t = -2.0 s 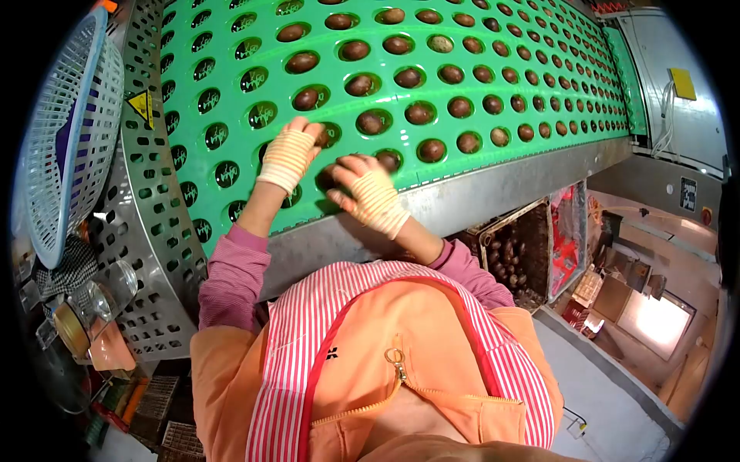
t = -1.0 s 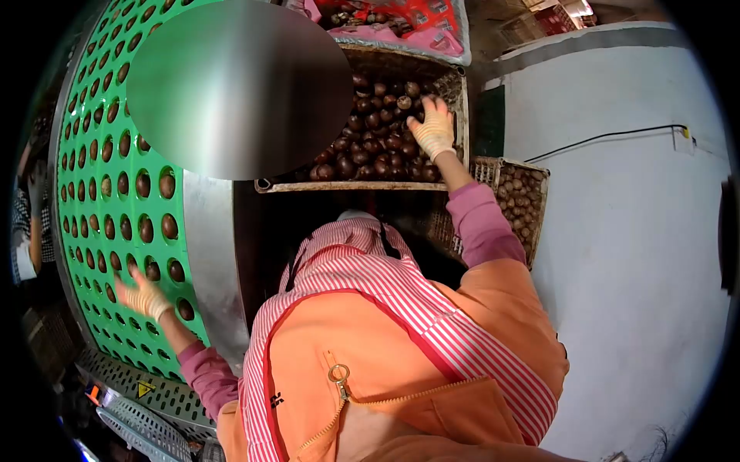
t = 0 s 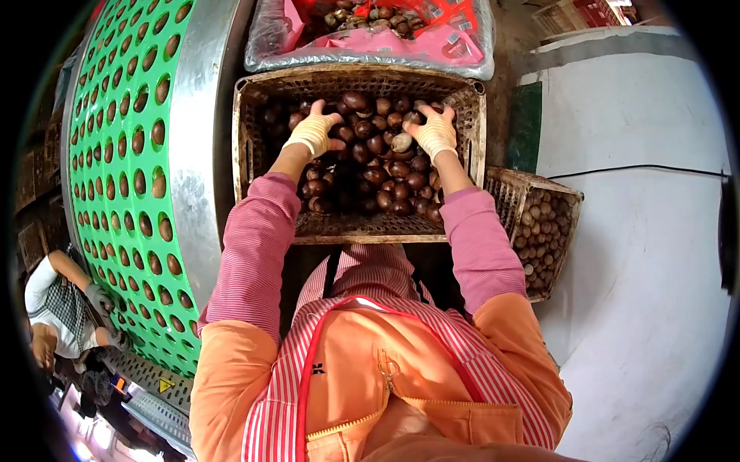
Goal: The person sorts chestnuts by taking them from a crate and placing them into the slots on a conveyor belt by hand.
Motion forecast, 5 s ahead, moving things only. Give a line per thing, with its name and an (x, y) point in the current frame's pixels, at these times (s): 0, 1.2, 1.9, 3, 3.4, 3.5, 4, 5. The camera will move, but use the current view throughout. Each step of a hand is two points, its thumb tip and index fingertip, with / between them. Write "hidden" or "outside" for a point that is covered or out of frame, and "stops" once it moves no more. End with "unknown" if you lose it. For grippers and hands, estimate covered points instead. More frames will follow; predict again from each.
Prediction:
handful of brown chestnuts: (330, 121) (357, 190) (198, 340) (165, 364) (165, 356) hidden hidden hidden
handful of brown chestnuts: (419, 118) (386, 167) (209, 275) (163, 348) (206, 361) (205, 365) hidden hidden
left hand: (341, 145)/(342, 118) (370, 212)/(353, 185) (175, 344)/(180, 316) (159, 361)/(163, 359) (163, 350)/(160, 350) (169, 352)/(164, 352) (196, 365)/(184, 367) (236, 370)/(228, 375)
right hand: (407, 126)/(421, 106) (376, 172)/(378, 147) (195, 283)/(196, 256) (173, 352)/(161, 352) (214, 363)/(208, 367) (210, 363)/(203, 368) (232, 163)/(237, 136) (335, 155)/(338, 139)

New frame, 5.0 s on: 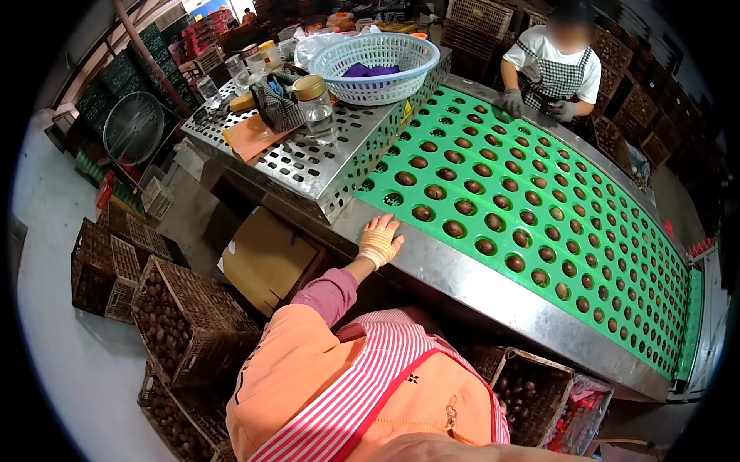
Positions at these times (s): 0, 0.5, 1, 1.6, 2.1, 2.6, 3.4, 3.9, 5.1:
small handful of brown chestnuts: hidden (512, 287) (414, 238) (398, 191) (382, 185) (383, 180) hidden hidden hidden
left hand: (400, 237)/(398, 221) (501, 271)/(512, 269) (415, 215)/(425, 220) (399, 201)/(401, 189) (379, 195)/(387, 183) (379, 194)/(385, 182) (395, 191)/(393, 177) (469, 246)/(478, 231) (530, 406)/(542, 403)
right hand: (493, 395)/(497, 397) (506, 288)/(524, 279) (457, 252)/(469, 236) (491, 263)/(501, 253) (491, 262)/(502, 254) (490, 266)/(502, 257) (490, 262)/(500, 253) (505, 318)/(521, 318) (507, 453)/outside

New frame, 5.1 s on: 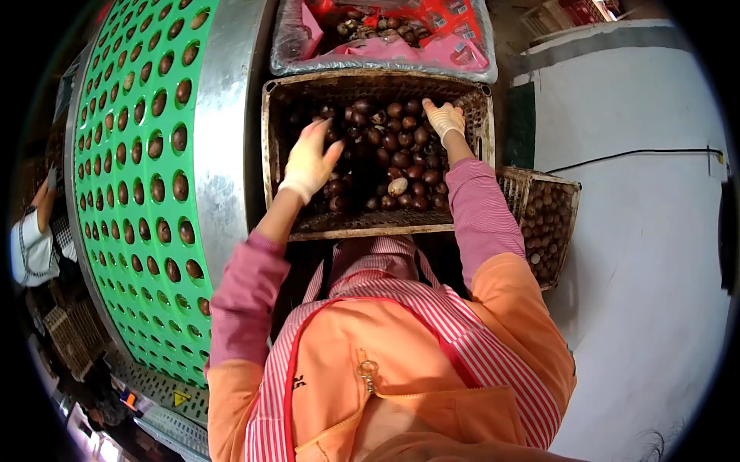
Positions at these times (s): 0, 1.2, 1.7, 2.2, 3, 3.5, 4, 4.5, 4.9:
handful of brown chestnuts: hidden (362, 120) (370, 141) (255, 159) (161, 317) (142, 306) (136, 277) (176, 315) hidden
handful of brown chestnuts: hidden (382, 132) (389, 167) (307, 172) (163, 258) (124, 244) (130, 259) (175, 307) (184, 299)
left hand: (337, 146)/(326, 120) (376, 132)/(356, 109) (390, 155)/(366, 135) (280, 165)/(260, 144) (151, 322)/(153, 302) (134, 306)/(138, 289) (137, 276)/(132, 279) (174, 308)/(165, 300) (162, 294)/(151, 283)
right hand: (426, 101)/(445, 109) (378, 101)/(377, 116) (381, 135)/(371, 150) (255, 150)/(257, 132) (166, 277)/(159, 258) (127, 265)/(123, 243) (137, 269)/(124, 261) (175, 323)/(173, 311) (197, 305)/(188, 298)

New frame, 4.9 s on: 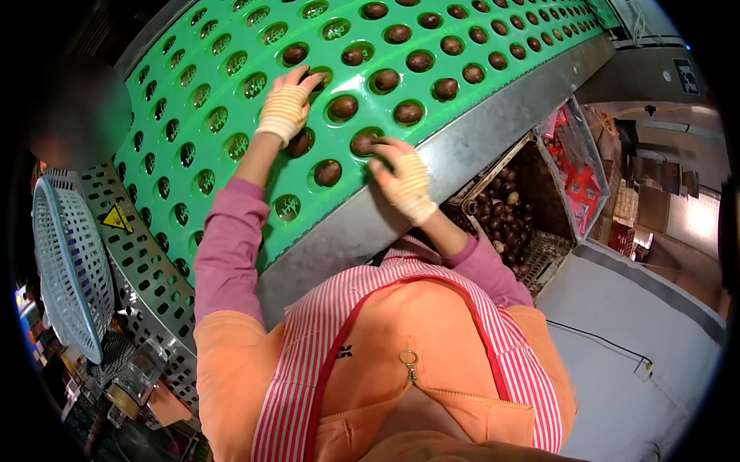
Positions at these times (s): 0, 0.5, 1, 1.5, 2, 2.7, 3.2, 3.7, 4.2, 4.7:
handful of brown chestnuts: hidden hidden hidden hidden (475, 215) (512, 170) (328, 24) (253, 85) (214, 218) hidden
handful of brown chestnuts: hidden hidden hidden hidden (492, 230) (510, 237) (525, 236) (478, 182) (234, 142) (215, 162)
left hand: (304, 99)/(313, 78) (309, 129)/(299, 111) (511, 218)/(520, 196) (479, 222)/(492, 207) (481, 231)/(477, 210) (509, 197)/(510, 174) (342, 36)/(322, 17) (266, 82)/(264, 80) (213, 207)/(202, 200) (219, 236)/(207, 229)
right hand: (375, 165)/(377, 150) (536, 251)/(539, 250) (498, 230)/(510, 217) (498, 239)/(503, 221) (489, 252)/(487, 232) (504, 244)/(510, 230) (516, 235)/(520, 222) (462, 196)/(466, 168) (249, 151)/(236, 133) (231, 171)/(201, 166)

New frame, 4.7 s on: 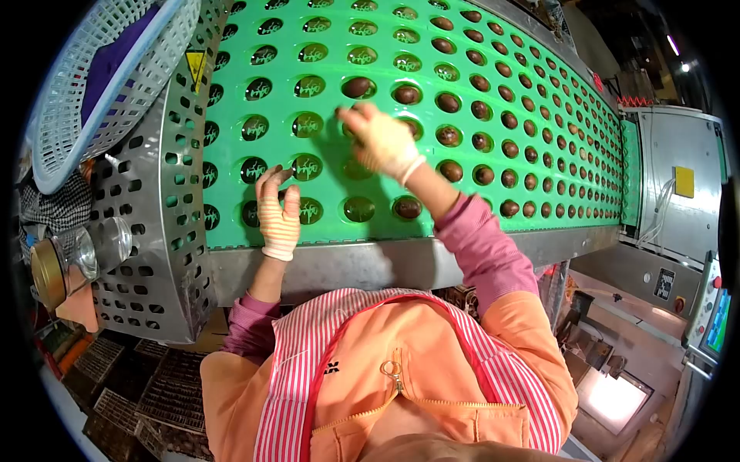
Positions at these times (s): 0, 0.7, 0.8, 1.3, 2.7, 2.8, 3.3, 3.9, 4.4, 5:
handful of brown chestnuts: hidden hidden hidden hidden (464, 314) (465, 312) (477, 314) (502, 288) (249, 173) (261, 86)
handful of brown chestnuts: hidden hidden hidden hidden (462, 328) (463, 328) (457, 329) (497, 306) (319, 171) (295, 82)
left hand: (294, 185)/(286, 169) (405, 126)/(407, 113) (450, 125)/(457, 114) (481, 147)/(487, 125) (457, 321)/(465, 315) (459, 317)/(467, 311) (468, 326)/(475, 317) (503, 308)/(505, 279) (267, 176)/(247, 156) (262, 74)/(259, 71)
right hand: (356, 145)/(338, 116) (486, 284)/(500, 276) (488, 306)/(501, 300) (472, 363)/(479, 364) (459, 331)/(464, 325) (459, 331)/(464, 325) (453, 331)/(459, 320) (516, 298)/(502, 280) (329, 187)/(322, 166) (301, 101)/(284, 83)

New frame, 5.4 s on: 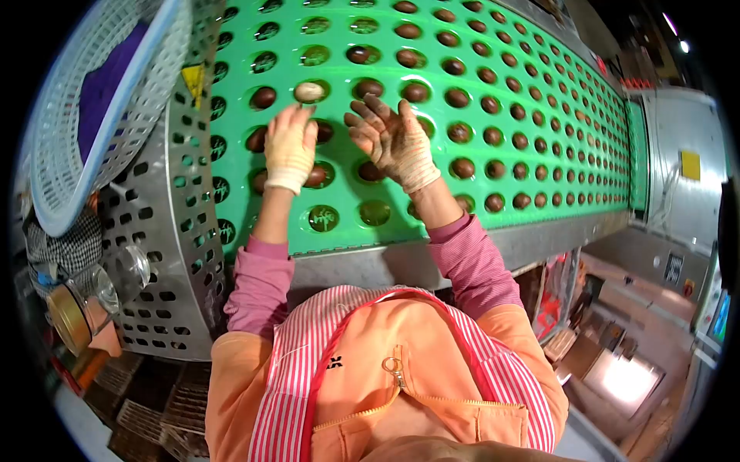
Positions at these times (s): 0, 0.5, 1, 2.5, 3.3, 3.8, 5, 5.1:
handful of brown chestnuts: hidden hidden hidden (535, 336) (370, 219) (264, 217) hidden hidden
handful of brown chestnuts: hidden hidden (479, 344) (479, 340) (471, 293) (449, 290) (496, 384) (497, 386)
left hand: (311, 127)/(309, 109) (348, 153)/(342, 125) (509, 308)/(520, 296) (546, 330)/(538, 326) (385, 234)/(369, 211) (290, 212)/(282, 201) (500, 330)/(508, 318) (490, 336)/(496, 324)
right hand: (410, 98)/(366, 99) (490, 274)/(479, 266) (473, 347)/(483, 339) (476, 341)/(480, 330) (472, 299)/(468, 274) (461, 295)/(448, 266) (501, 394)/(502, 382) (501, 396)/(503, 384)

